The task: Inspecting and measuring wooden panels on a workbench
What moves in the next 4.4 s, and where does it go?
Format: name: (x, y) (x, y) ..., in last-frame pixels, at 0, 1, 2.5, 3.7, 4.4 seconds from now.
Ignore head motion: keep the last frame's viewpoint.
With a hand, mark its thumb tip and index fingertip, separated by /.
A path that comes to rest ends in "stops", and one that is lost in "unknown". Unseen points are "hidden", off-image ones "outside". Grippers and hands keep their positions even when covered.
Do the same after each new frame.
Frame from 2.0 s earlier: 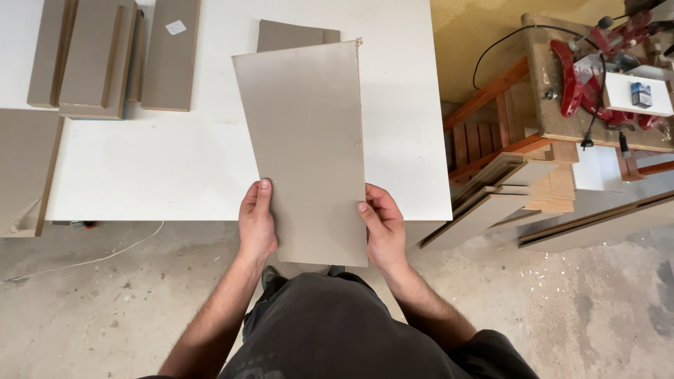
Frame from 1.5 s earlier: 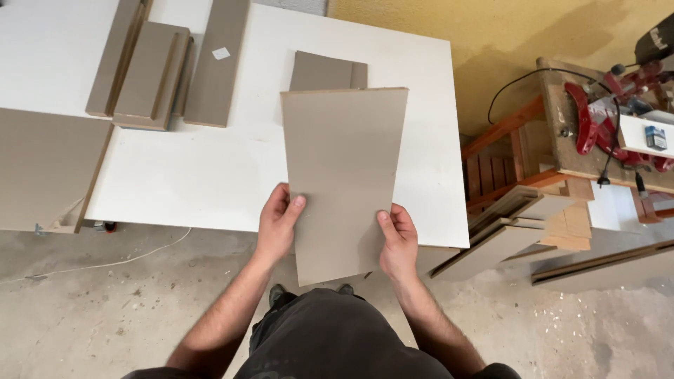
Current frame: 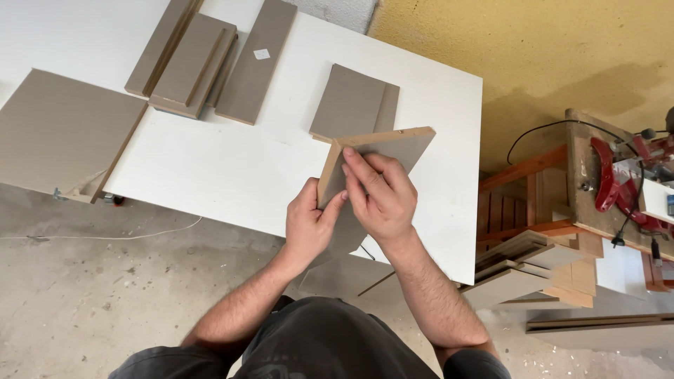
glossy taupe rectangular panel: (363, 189) (352, 202) (366, 203) (313, 144) (324, 148)
left hand: (344, 197)/(327, 202) (343, 200)/(322, 206) (339, 176)/(334, 180) (268, 94)/(269, 95) (293, 135)/(291, 130)
right hand: (352, 165)/(348, 151) (361, 156)/(357, 161) (325, 152)/(335, 119) (381, 206)/(374, 211) (313, 261)/(314, 244)

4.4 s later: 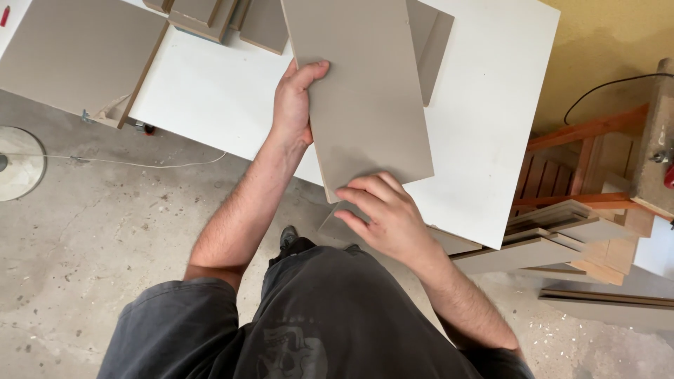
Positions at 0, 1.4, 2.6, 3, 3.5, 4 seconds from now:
glossy taupe rectangular panel: (360, 84) (336, 78) (383, 72) (377, 73) (369, 70) (369, 71)
left hand: (324, 66)/(323, 59) (324, 65)/(317, 51) (338, 44)/(346, 20) (333, 38)/(339, 26) (313, 35)/(327, 33) (311, 34)/(326, 33)
right hand: (336, 211)/(339, 193) (358, 186)/(353, 195) (332, 191)/(334, 201) (327, 189)/(333, 202) (323, 183)/(319, 189) (328, 185)/(322, 183)

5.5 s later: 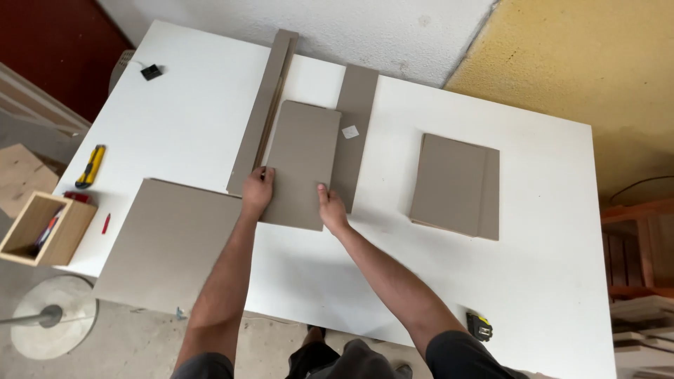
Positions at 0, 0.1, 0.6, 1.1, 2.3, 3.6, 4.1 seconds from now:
glossy taupe rectangular panel: (300, 163) (295, 158) (276, 152) stops
stack of short taupe panels: (456, 186) (456, 186) (456, 186) (456, 186) (458, 185) (562, 217) (566, 220)
left hand: (270, 164)/(267, 166) (265, 160)/(262, 162) (289, 181)/(276, 163) (429, 327)/(442, 340) (425, 204)/(404, 200) (549, 230)/(514, 232) (546, 276)/(522, 256)
right hand: (320, 185)/(321, 198) (310, 177)/(314, 191) (333, 211)/(323, 225) outside/(448, 361) (492, 247)/(500, 244) (591, 248)/(590, 257) (588, 269)/(588, 272)

